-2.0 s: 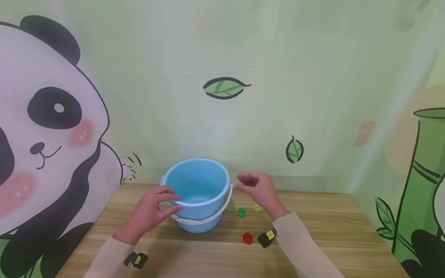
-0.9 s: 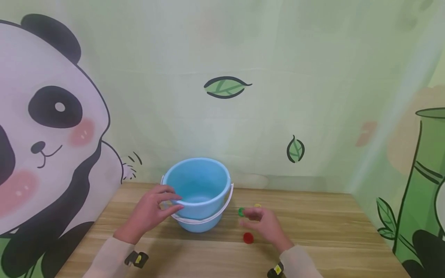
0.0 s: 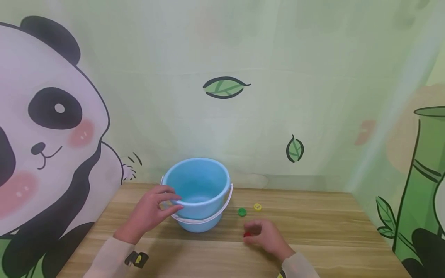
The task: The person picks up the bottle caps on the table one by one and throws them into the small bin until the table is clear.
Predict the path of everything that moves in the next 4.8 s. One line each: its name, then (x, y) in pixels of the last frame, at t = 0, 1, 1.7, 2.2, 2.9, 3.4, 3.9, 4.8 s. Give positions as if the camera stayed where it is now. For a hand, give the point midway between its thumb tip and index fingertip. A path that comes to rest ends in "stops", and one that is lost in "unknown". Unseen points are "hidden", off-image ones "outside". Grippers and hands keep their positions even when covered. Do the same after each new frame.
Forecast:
red bottle cap: (248, 235) (248, 237) (248, 237) (249, 232) (250, 222) (250, 213) (250, 203) (244, 190)
right hand: (239, 225) (241, 230) (242, 231) (243, 227) (244, 217) (244, 208) (244, 200) (238, 187)

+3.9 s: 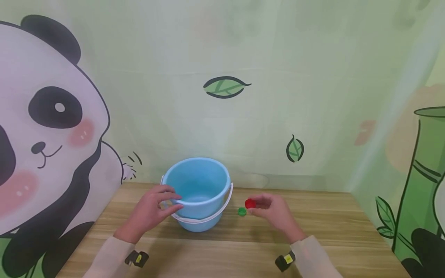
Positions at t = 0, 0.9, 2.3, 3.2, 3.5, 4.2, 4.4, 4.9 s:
red bottle cap: (250, 203) (244, 190) (221, 177) (212, 175) (210, 175) hidden hidden hidden
right hand: (244, 200) (238, 187) (217, 174) (209, 173) (207, 173) (210, 173) (213, 173) (223, 172)

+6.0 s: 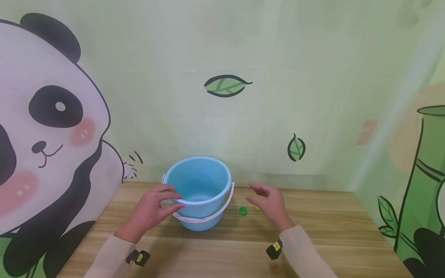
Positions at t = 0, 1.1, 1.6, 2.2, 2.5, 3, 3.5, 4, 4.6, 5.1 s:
yellow bottle cap: (257, 208) (257, 208) (258, 204) (258, 205) (258, 205) (258, 205) (259, 204) (256, 201) (255, 197) (251, 191)
right hand: (243, 187) (252, 196) (250, 199) (252, 201) (252, 201) (252, 201) (253, 200) (250, 196) (248, 194) (245, 188)

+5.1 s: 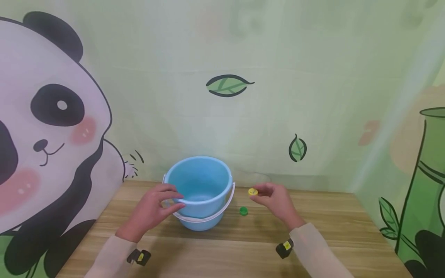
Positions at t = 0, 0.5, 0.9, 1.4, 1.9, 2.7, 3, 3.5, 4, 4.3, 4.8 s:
yellow bottle cap: (252, 192) (246, 184) (238, 179) (226, 177) (219, 177) (214, 185) hidden hidden hidden hidden hidden
right hand: (246, 189) (240, 182) (232, 177) (222, 175) (215, 174) (212, 174) (213, 173) (218, 172) (228, 174) (232, 178) (234, 185)

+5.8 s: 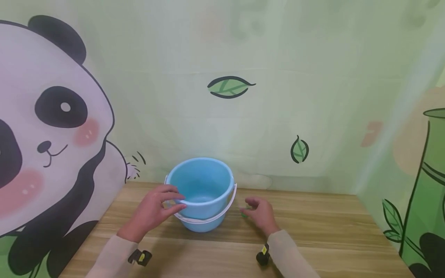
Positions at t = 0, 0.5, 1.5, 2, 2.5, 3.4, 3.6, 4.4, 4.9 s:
green bottle cap: (245, 212) (246, 209) (246, 211) (247, 211) (249, 211) (249, 210) (249, 208) (244, 194) (233, 186)
right hand: (239, 200) (239, 202) (239, 205) (239, 205) (242, 206) (243, 204) (241, 203) (237, 191) (227, 184)

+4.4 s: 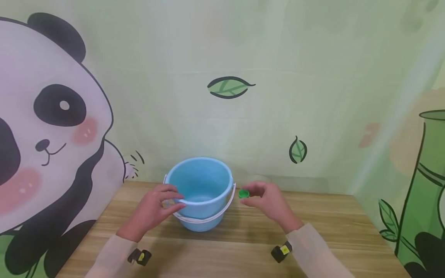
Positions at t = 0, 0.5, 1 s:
green bottle cap: (244, 194) (233, 185) (221, 180)
right hand: (236, 190) (226, 183) (216, 178)

